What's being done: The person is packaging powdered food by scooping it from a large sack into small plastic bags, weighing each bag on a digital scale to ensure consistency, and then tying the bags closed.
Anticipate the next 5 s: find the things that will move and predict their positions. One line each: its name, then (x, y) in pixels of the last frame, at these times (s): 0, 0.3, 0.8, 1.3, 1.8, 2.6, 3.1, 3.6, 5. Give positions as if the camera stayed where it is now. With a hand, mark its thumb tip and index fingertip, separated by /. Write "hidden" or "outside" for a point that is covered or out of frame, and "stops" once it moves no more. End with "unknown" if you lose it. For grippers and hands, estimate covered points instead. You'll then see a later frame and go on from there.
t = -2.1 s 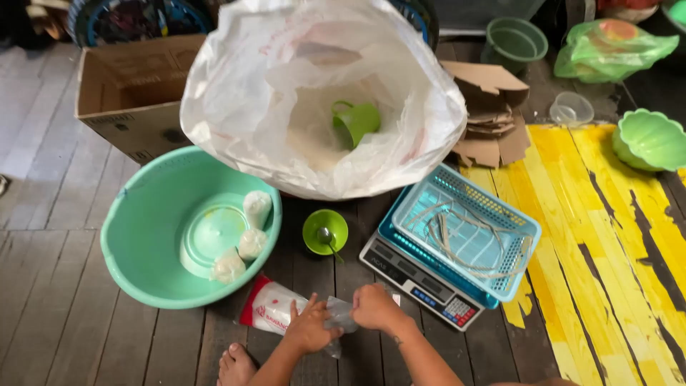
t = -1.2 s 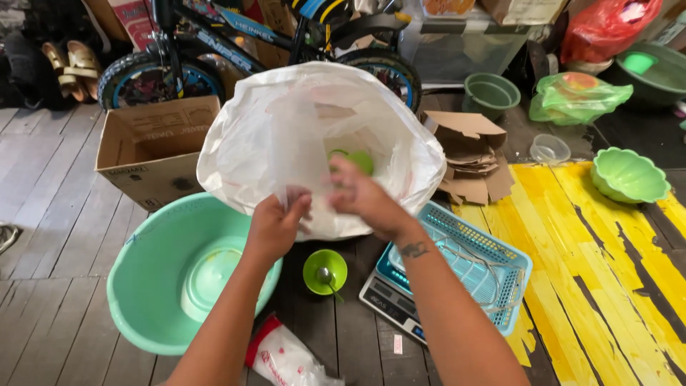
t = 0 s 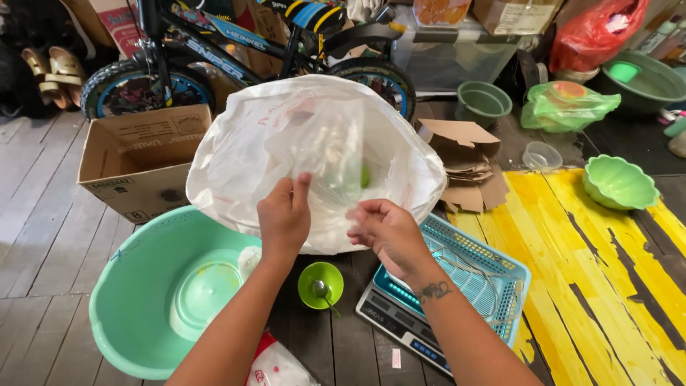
small clear plastic bag: (330, 166) (340, 167) (357, 210) (337, 200) (278, 193) (269, 188) (275, 184) (269, 179) (326, 181)
green plastic mug: (359, 175) (359, 175) (359, 175) (359, 175) (342, 185) (332, 166) (348, 194) (333, 163) (380, 153)
left hand: (303, 174)/(297, 206) (275, 165)/(280, 179) (343, 227)/(336, 221) (321, 222)/(324, 178) (257, 202)/(262, 183) (251, 203)/(252, 172) (252, 197)/(252, 179) (246, 196)/(244, 175) (312, 168)/(319, 156)
right hand: (357, 214)/(361, 206) (374, 208)/(376, 203) (367, 226)/(384, 195) (360, 205)/(353, 186) (349, 168)/(349, 171) (341, 178)/(339, 184) (340, 185)/(343, 186) (347, 171)/(346, 176) (397, 159)/(396, 166)

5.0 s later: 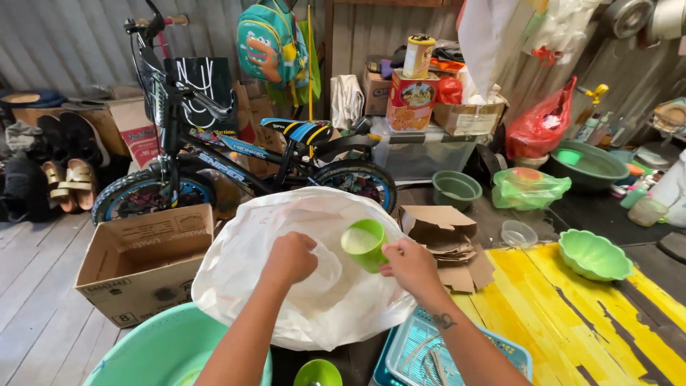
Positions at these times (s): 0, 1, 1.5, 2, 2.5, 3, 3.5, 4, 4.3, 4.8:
small clear plastic bag: (319, 270) (322, 268) (320, 273) (312, 274) (307, 281) (307, 279) (313, 277) stops
green plastic mug: (367, 244) (346, 217) (338, 217) (359, 231) (344, 236) (342, 261) (349, 230) (332, 226) (328, 224) (322, 224)
left hand: (306, 258)/(312, 246) (315, 239)/(320, 232) (313, 242)/(315, 236) (300, 257)/(306, 241) (288, 277)/(295, 262) (288, 267)/(297, 254) (303, 260)/(308, 243) stops
right hand: (383, 248)/(383, 253) (354, 236)/(359, 232) (346, 245)/(350, 240) (365, 255)/(373, 255) (345, 251)/(349, 249) (349, 255)/(353, 261) (369, 233)/(373, 234) (344, 238)/(349, 238) (337, 239)/(343, 238) (330, 253)/(338, 248)

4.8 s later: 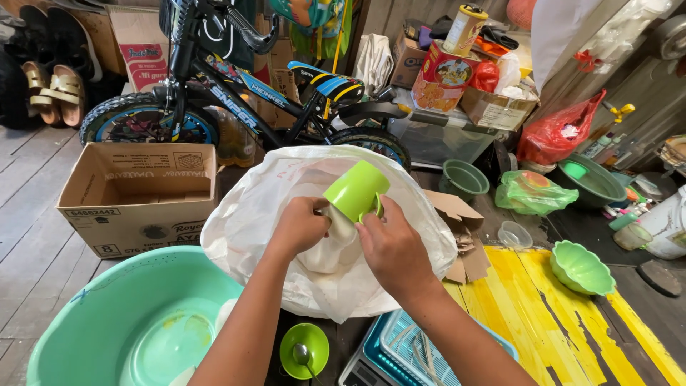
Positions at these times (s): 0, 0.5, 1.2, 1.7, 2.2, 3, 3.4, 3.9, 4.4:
green plastic mug: (357, 192) (371, 237) (347, 225) (380, 211) (368, 206) (363, 193) (361, 188) (369, 210) (353, 236)
right hand: (360, 226)/(368, 221) (372, 244)/(381, 246) (348, 239)/(354, 236) (404, 220)/(405, 225) (382, 213)/(389, 216) (367, 211)/(376, 210) (362, 215)/(372, 215) (388, 216)/(396, 227) (349, 230)/(358, 237)

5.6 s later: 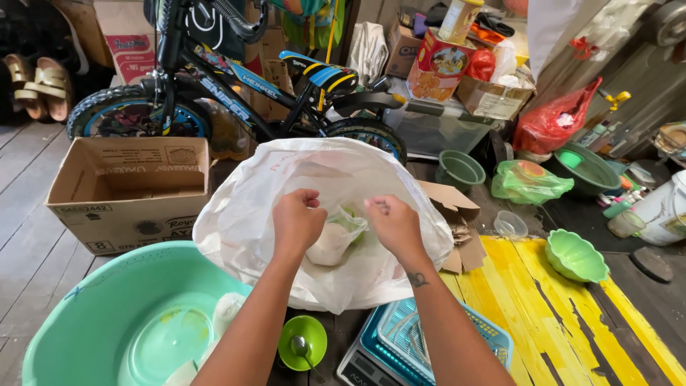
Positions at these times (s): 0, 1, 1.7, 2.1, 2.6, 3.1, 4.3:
left hand: (314, 215)/(314, 196) (339, 211)/(337, 208) (335, 207)/(336, 202) (335, 205)/(338, 199) (329, 217)/(328, 208) (333, 211)/(333, 196) (312, 189)/(317, 200)
right hand: (364, 204)/(372, 203) (383, 197)/(378, 202) (384, 217)/(380, 221) (346, 237)/(348, 218) (353, 222)/(351, 221) (384, 223)/(374, 224) (333, 225)/(332, 235)

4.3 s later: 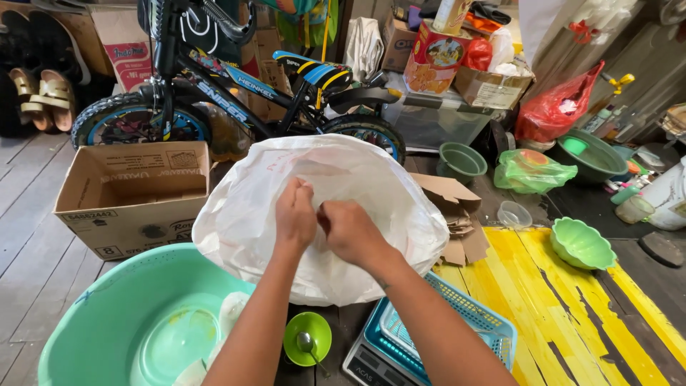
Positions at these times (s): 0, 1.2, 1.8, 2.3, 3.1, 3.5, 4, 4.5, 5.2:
small clear plastic bag: (318, 234) (307, 238) (311, 241) (339, 229) (377, 195) (494, 309) (489, 337) (499, 356) (500, 354)
left hand: (305, 186)/(311, 196) (312, 172)/(315, 199) (315, 174)/(313, 195) (306, 187)/(300, 192) (308, 213)/(305, 199) (317, 261)/(301, 227) (248, 348)/(248, 319) (228, 367)/(229, 342) (242, 374)/(241, 347)
right hand: (327, 220)/(327, 229) (320, 235)/(331, 191) (314, 217)/(319, 201) (341, 198)/(346, 198) (383, 160)/(386, 156) (498, 260)/(504, 263) (497, 312)/(499, 316) (521, 336)/(528, 337) (525, 343)/(537, 344)

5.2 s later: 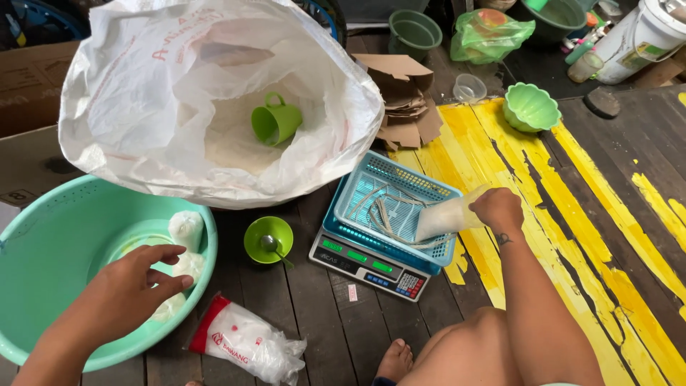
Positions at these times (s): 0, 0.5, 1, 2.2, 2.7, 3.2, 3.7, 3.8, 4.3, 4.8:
metal spoon: (273, 248) (273, 248) (273, 248) (278, 247) (347, 200) (254, 123) (252, 135) (248, 134) (253, 109) (254, 113)
small lime green bowl: (268, 239) (268, 239) (268, 239) (268, 239) (268, 239) (279, 256) (261, 284) (247, 276) (150, 189) (187, 172)
left hand: (189, 279)/(185, 256) (191, 280)/(187, 258) (194, 279)/(190, 258) (194, 280)/(185, 252) (257, 263)/(244, 268) (257, 262)/(255, 266) (229, 283)/(238, 286) (213, 273)/(209, 273) (112, 221)/(136, 190) (168, 170)/(150, 172)
right hand: (470, 205)/(481, 204) (489, 200)/(488, 197) (488, 177)/(500, 191) (295, 261)/(292, 267) (395, 206)/(393, 203) (280, 119)/(274, 117) (263, 133)/(267, 150) (269, 132)/(277, 151) (264, 111)/(267, 126) (289, 115)/(278, 124)

